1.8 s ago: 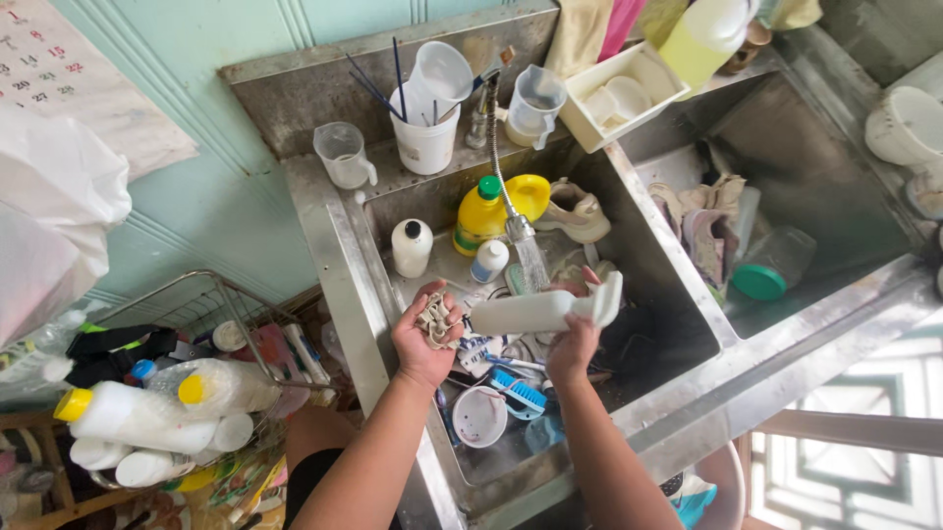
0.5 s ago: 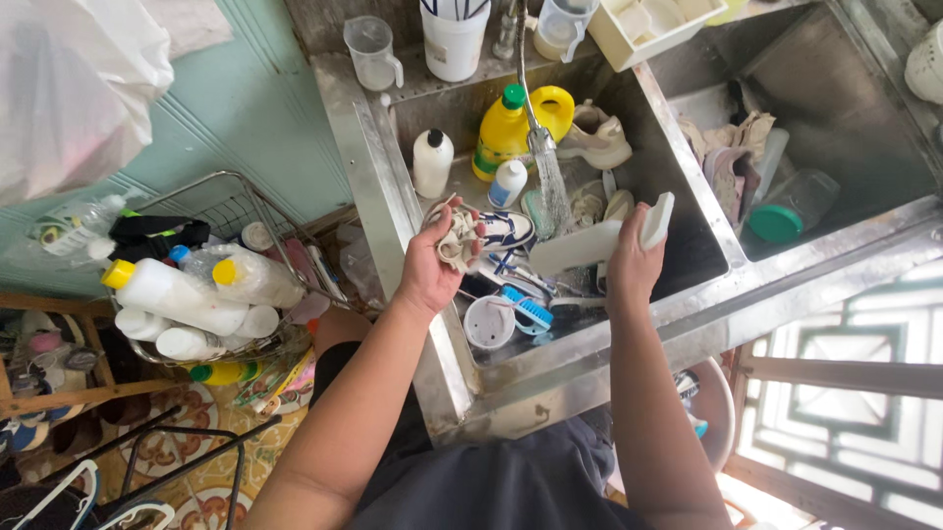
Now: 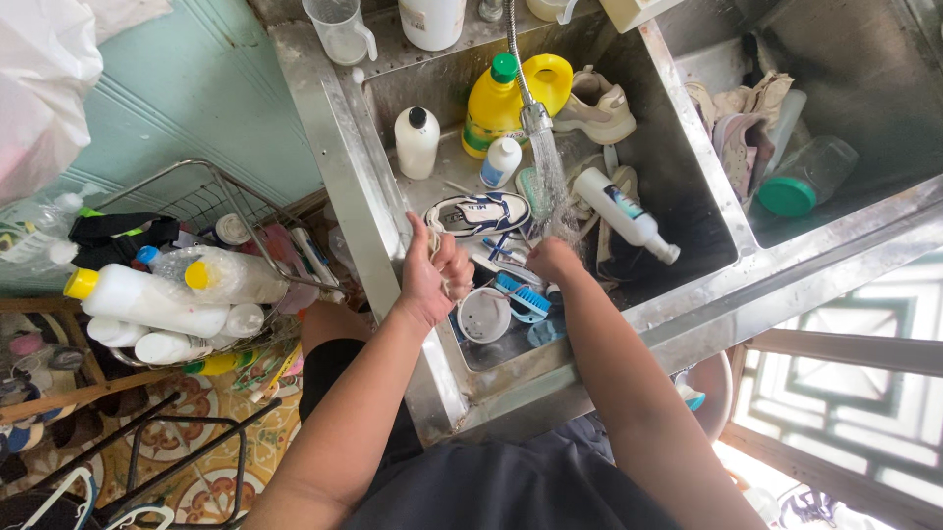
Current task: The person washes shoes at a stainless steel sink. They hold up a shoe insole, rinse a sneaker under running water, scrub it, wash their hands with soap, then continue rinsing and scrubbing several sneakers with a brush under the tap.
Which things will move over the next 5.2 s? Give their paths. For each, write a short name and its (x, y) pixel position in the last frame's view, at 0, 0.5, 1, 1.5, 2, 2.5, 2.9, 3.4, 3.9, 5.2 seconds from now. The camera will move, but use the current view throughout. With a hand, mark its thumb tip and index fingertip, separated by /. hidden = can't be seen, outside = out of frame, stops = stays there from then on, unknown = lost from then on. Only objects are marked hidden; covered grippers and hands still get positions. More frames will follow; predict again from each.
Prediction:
bundle of off-white shoelaces: (441, 265) (453, 238) (478, 252) (480, 264) (506, 287) (495, 313) (517, 292) (540, 269) hidden hidden
left hand: (415, 214)/(435, 262) (443, 204)/(453, 243) (463, 225)/(481, 229) (461, 241)/(479, 246) (494, 267)/(519, 243) (479, 267)/(519, 251) (483, 267)/(529, 252) (494, 275)/(529, 261) (490, 241)/(534, 233) (452, 281)/(452, 261)
right hand: (526, 264)/(532, 260) (499, 274)/(511, 262) (493, 278)/(494, 252) (496, 285)/(498, 258) (505, 276)/(525, 226) (481, 307)/(482, 246) (481, 311)/(475, 251) (572, 246)/(554, 245) (529, 265)/(514, 255) (465, 331)/(464, 325)

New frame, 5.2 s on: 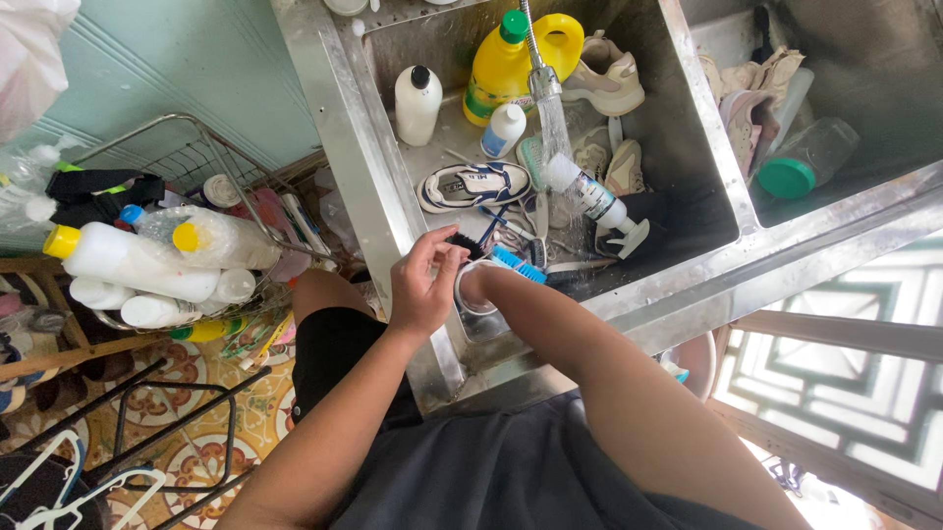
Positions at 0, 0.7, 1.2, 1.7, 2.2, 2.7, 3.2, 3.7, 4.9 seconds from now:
bundle of off-white shoelaces: hidden (510, 247) (521, 246) (505, 232) (483, 265) (492, 258) (501, 252) (474, 287) hidden
left hand: (454, 250)/(455, 229) (483, 211)/(541, 213) (506, 225)/(539, 211) (497, 212)/(515, 189) (465, 214)/(523, 211) (475, 222)/(531, 212) (475, 220)/(522, 196) (461, 215)/(508, 194) (471, 214)/(529, 201)
right hand: (460, 303)/(460, 297) (504, 233)/(507, 231) (502, 239)/(524, 195) (500, 256)/(518, 219) (482, 266)/(497, 214) (472, 263)/(487, 205) (463, 260)/(487, 197) (472, 260)/(489, 200) (455, 261)/(486, 195)

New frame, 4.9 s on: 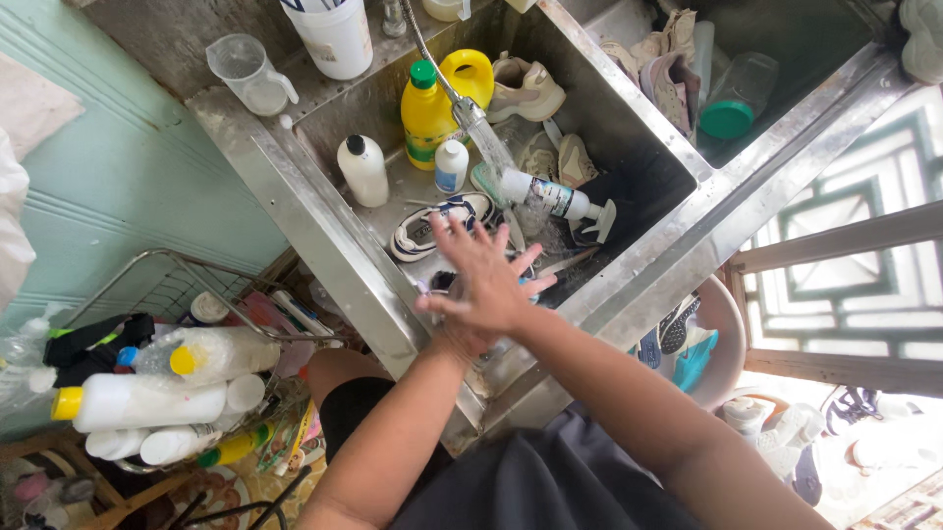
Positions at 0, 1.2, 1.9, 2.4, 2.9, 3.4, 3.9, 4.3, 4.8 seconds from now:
bundle of off-white shoelaces: hidden (480, 267) (487, 264) (493, 261) (522, 201) (492, 177) (523, 194) (529, 258) hidden
left hand: (434, 248)/(484, 218) (457, 246)/(477, 216) (489, 269)/(484, 222) (475, 233)/(513, 213) (455, 192)/(482, 190) (464, 179)/(486, 169) (499, 180)/(536, 171) (493, 218)/(530, 198) (456, 219)/(500, 191)
right hand: (436, 297)/(445, 227) (447, 277)/(451, 217) (448, 290)/(449, 225) (472, 259)/(465, 207) (531, 164)/(518, 181) (502, 146)/(491, 155) (512, 211)/(516, 160) (499, 239)/(506, 185) (481, 264)/(478, 207)

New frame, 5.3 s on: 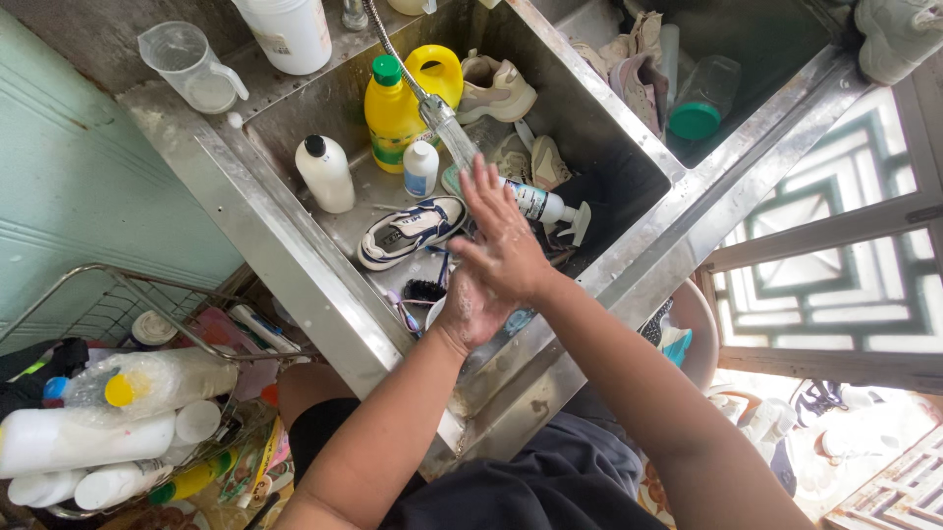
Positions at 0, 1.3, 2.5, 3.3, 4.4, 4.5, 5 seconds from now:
bundle of off-white shoelaces: hidden (449, 272) (469, 204) (475, 191) (461, 174) (444, 179) (453, 217)
left hand: (455, 228)/(487, 195) (440, 217)/(472, 185) (443, 192)/(473, 180) (444, 162)/(472, 169) (423, 149)/(460, 130) (441, 162)/(458, 152) (372, 192)/(451, 206)
right hand: (455, 263)/(453, 197) (451, 247)/(438, 205) (480, 173)/(470, 176) (495, 148)/(469, 165) (571, 142)/(522, 127) (550, 153)/(509, 143) (524, 192)/(469, 180)

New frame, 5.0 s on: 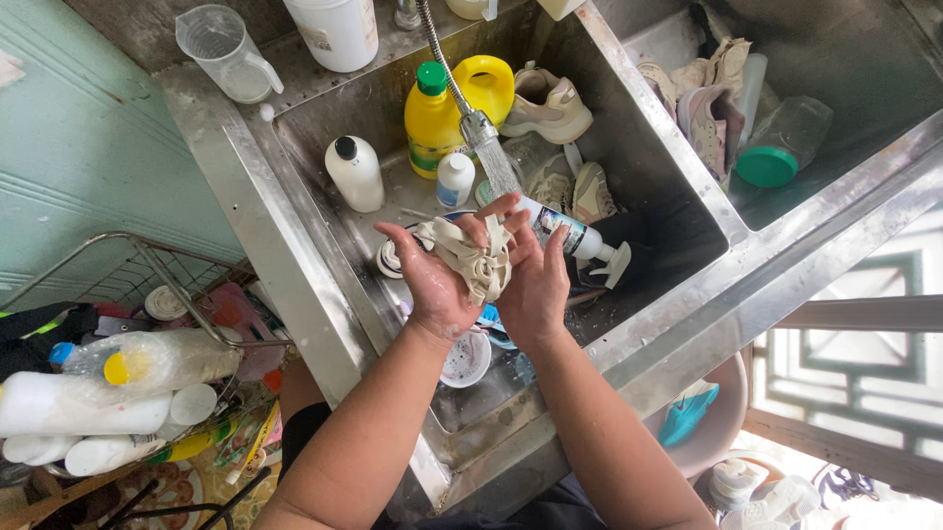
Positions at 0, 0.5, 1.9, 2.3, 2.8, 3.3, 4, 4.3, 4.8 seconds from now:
bundle of off-white shoelaces: (474, 256) hidden (501, 275) (505, 234) (509, 200) (512, 194) (519, 201) (494, 200) (499, 200)
left hand: (392, 215)/(474, 245) (422, 217)/(486, 186) (483, 219)/(518, 199) (482, 212)/(528, 214) (466, 188)/(502, 183) (509, 159)/(522, 158) (526, 190)/(500, 160) (508, 198)/(468, 181) (489, 178)/(509, 176)
right hand: (558, 235)/(501, 210) (459, 267)/(460, 206) (481, 246)/(487, 186) (503, 220)/(486, 209) (519, 167)/(500, 179) (519, 171)/(524, 172) (530, 175)/(513, 165) (512, 179)/(498, 166) (527, 165)/(499, 182)

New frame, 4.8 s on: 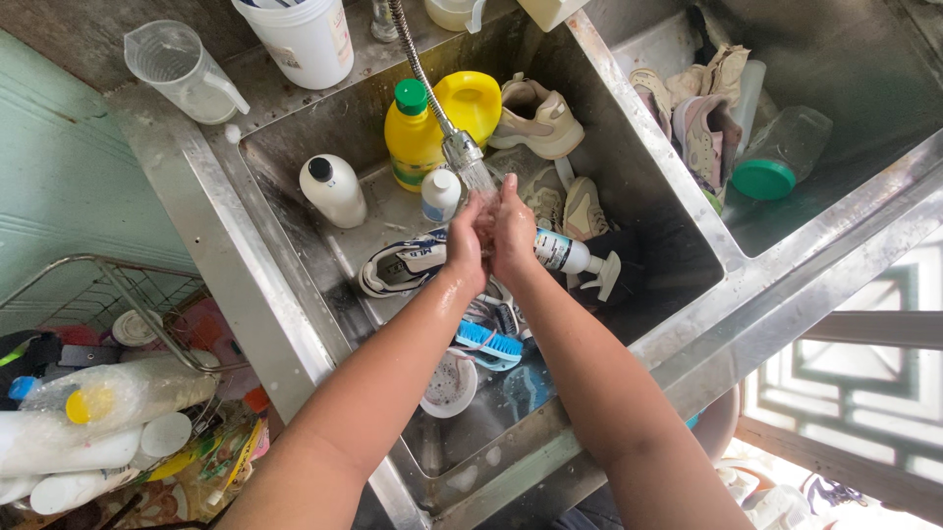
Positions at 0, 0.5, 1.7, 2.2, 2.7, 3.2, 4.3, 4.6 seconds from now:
navy and white sneaker: (411, 262) (411, 262) (411, 262) (411, 262) (411, 262) (435, 254) (481, 250) (487, 243)
left hand: (475, 196)/(497, 193) (487, 195)/(497, 183) (487, 187)/(505, 175) (486, 190)/(480, 192) (452, 193)/(495, 189) (418, 218)/(418, 213) (448, 267)/(454, 253) (486, 233)/(468, 219)
right hand: (515, 181)/(487, 199) (546, 179)/(543, 181) (527, 179)/(512, 178) (496, 198)/(476, 189) (517, 181)/(490, 193) (515, 178)/(494, 201) (488, 237)/(488, 251) (500, 231)/(502, 244)

